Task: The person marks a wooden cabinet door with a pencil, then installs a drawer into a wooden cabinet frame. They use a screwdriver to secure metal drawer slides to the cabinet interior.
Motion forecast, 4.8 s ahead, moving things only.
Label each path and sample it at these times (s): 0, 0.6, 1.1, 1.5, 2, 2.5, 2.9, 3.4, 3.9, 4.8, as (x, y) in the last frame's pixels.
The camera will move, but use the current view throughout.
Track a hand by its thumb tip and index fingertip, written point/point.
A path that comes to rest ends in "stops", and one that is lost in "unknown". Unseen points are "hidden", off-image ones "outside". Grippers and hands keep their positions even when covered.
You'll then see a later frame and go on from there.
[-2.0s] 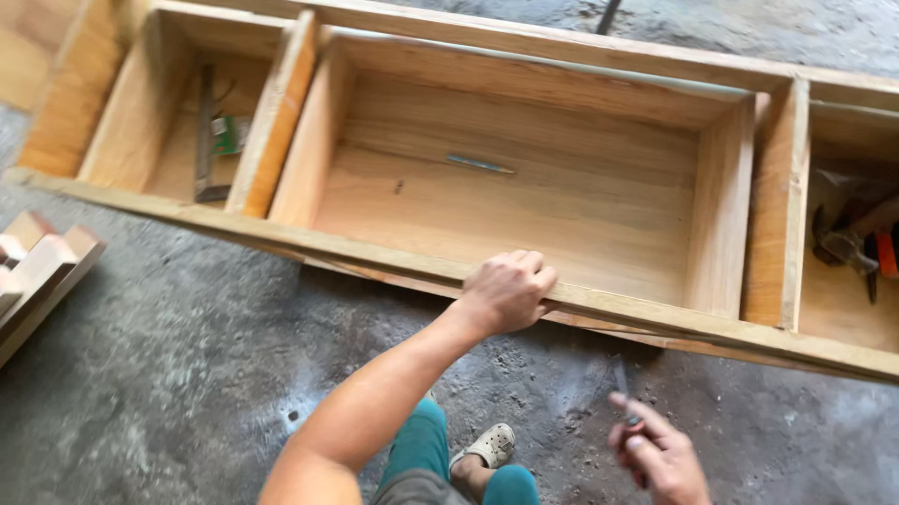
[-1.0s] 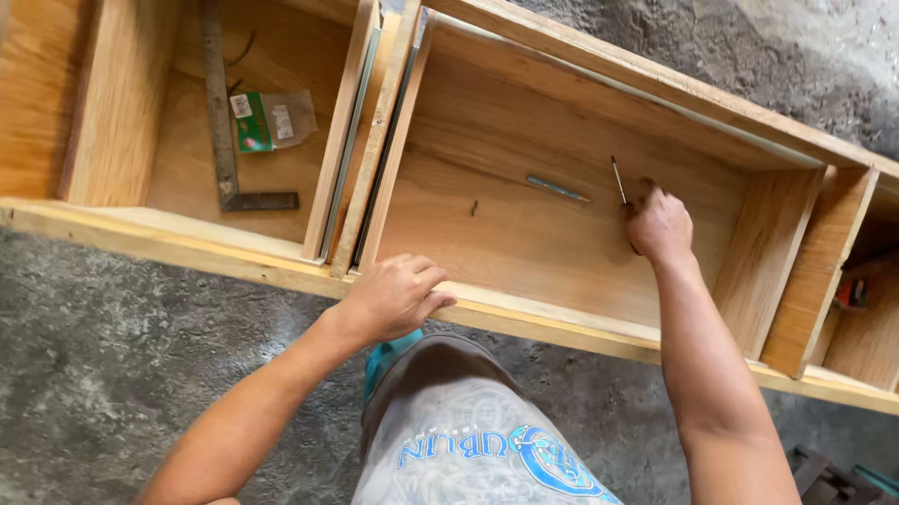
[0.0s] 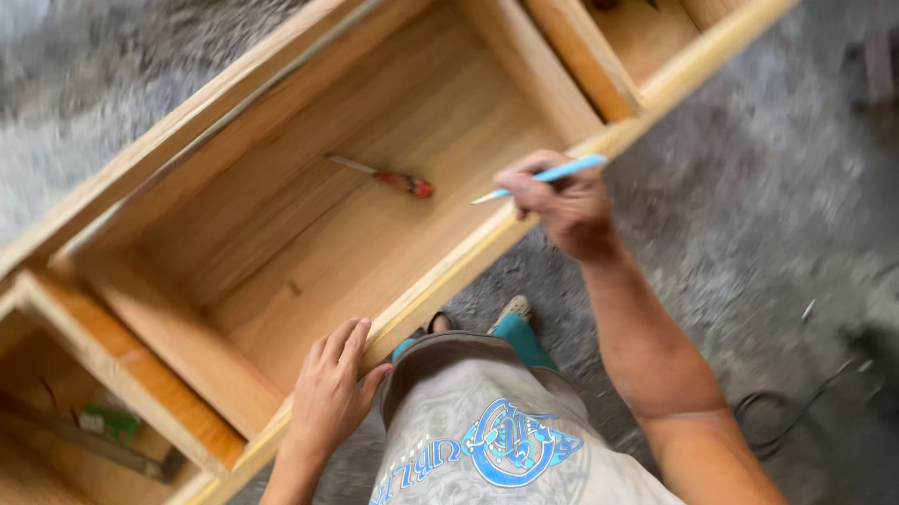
light blue pencil: (541, 178) (591, 212) (472, 163) (464, 165) (454, 171) (460, 175) (475, 172) (472, 173) (477, 168) (488, 233)
left hand: (389, 366)/(363, 316) (375, 171)/(346, 163) (357, 205)/(334, 199) (356, 217)/(327, 194) (347, 220)/(308, 195) (343, 219)/(304, 191) (335, 221)/(303, 186) (328, 220)/(293, 181) (362, 224)/(323, 186) unknown
right hand: (515, 179)/(509, 186) (529, 206)/(518, 195) (456, 151)/(447, 142) (464, 156)/(456, 145) (456, 163)/(446, 152) (456, 168)/(447, 153) (456, 159)/(448, 141) (456, 162)/(450, 141) (468, 155)/(461, 136) (452, 229)/(444, 220)

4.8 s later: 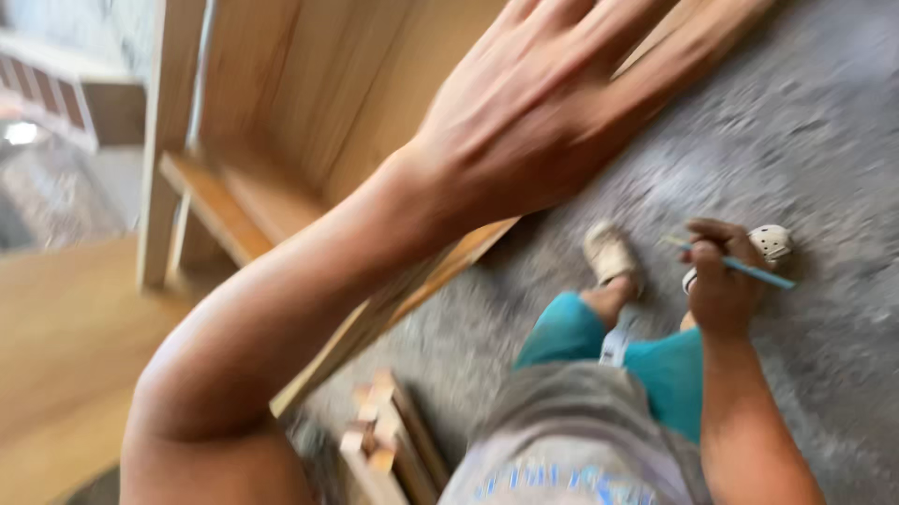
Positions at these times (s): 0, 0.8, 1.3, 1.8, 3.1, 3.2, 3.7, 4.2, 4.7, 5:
light blue pencil: (733, 264) (765, 280) (583, 213) (484, 94) (476, 82) (471, 81) (458, 154) (455, 162) stops
right hand: (700, 236)/(689, 217) (726, 261)/(717, 251) (560, 163)/(563, 119) (417, 95)/outside (406, 99)/(508, 10) (405, 99)/(508, 10) (495, 151)/(443, 111) (454, 157)/(435, 144) (452, 152)/(431, 138) (450, 154)/(429, 140)

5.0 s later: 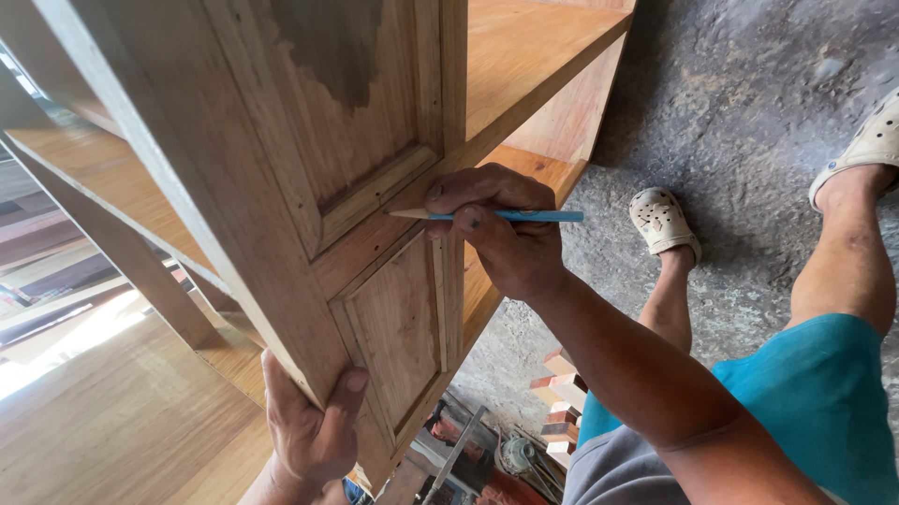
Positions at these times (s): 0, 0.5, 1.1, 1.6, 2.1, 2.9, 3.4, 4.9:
light blue pencil: (487, 215) (511, 198) (507, 209) (505, 210) (499, 216) (720, 422) (533, 360) (533, 360)
left hand: (350, 372)/(311, 333) (347, 378)/(304, 336) (355, 393)/(293, 341) (351, 399)/(286, 343) (345, 414)/(289, 366) (475, 465)/(464, 417) (597, 496)/(579, 463) (871, 55)/(888, 47)
right hand: (468, 213)/(445, 204) (488, 199)/(464, 193) (487, 215)/(469, 213) (481, 216)/(463, 217) (461, 222)/(445, 223) outside/(520, 475) (502, 377)/(508, 318) unknown

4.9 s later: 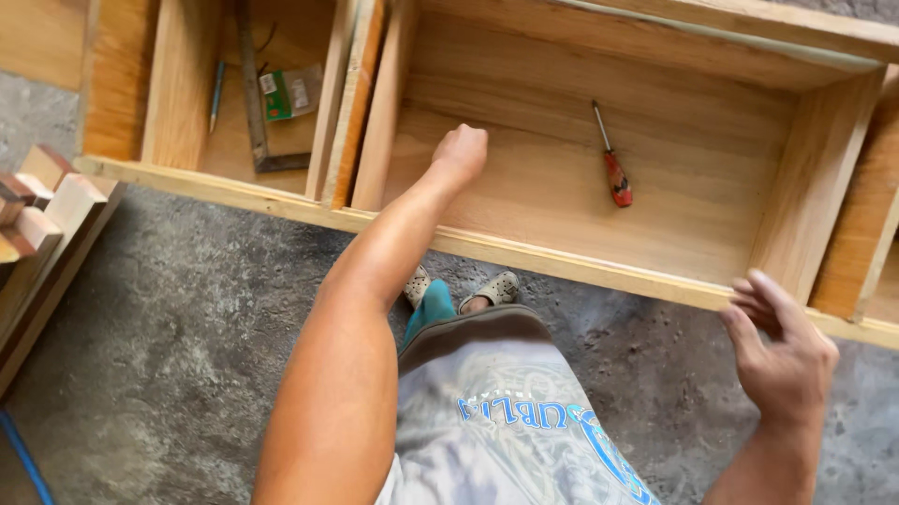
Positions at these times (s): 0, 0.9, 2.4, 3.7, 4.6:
red-handled screwdriver: (612, 161) (638, 153) (312, 171) hidden hidden
wide wooden drawer: (597, 140) (597, 140) (618, 171) (563, 206) (612, 259)
left hand: (474, 149)/(477, 151) (238, 147)/(236, 135) (570, 288)/(578, 253) (500, 343)/(522, 323) (493, 371)/(515, 338)
right hand: (725, 306)/(752, 281) (623, 176)/(648, 132) (839, 435)/(854, 416) (754, 298)/(724, 291) (745, 325)/(726, 309)

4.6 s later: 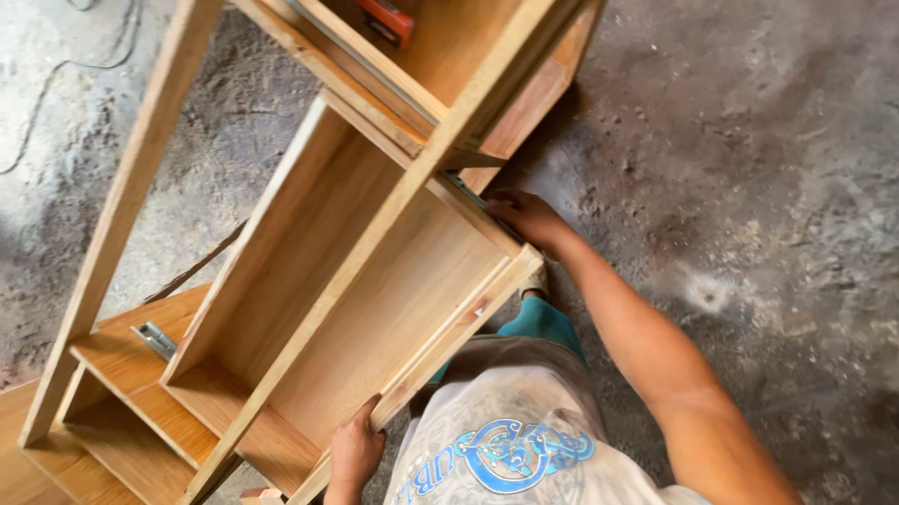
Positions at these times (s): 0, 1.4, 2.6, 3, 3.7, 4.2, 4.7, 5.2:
wide wooden drawer: (344, 295) (315, 322) (315, 302) (303, 286) (250, 263) (245, 260) (247, 251) (249, 241)
left hand: (377, 433)/(377, 392) (284, 438)/(299, 417) (307, 436)/(323, 412) (289, 439)/(304, 408) (248, 420)/(261, 379) (246, 410)/(256, 371) (264, 387)/(273, 363) (271, 383)/(274, 361)
right hand: (491, 206)/(491, 196) (533, 252)/(506, 246) (532, 245)/(501, 247) (523, 225)/(494, 225) (467, 162)/(448, 161) (468, 164)/(447, 161) (466, 160)/(446, 158) (474, 158)/(454, 158)

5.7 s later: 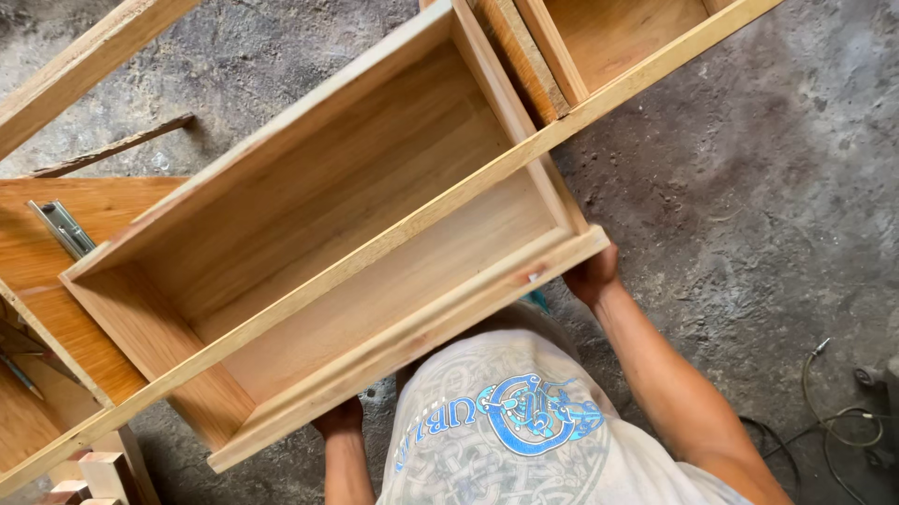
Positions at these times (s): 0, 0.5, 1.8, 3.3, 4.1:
wide wooden drawer: (330, 238) (292, 193) (389, 340) (384, 341) (402, 297)
left hand: (301, 378)/(312, 359) (278, 340)/(286, 322) (212, 454)/(235, 456) (210, 426)/(228, 407) (227, 406)/(241, 395)
right hand: (587, 225)/(557, 215) (563, 158)/(531, 156) (559, 251)/(548, 237) (568, 213)/(559, 203) (580, 215)/(591, 194)

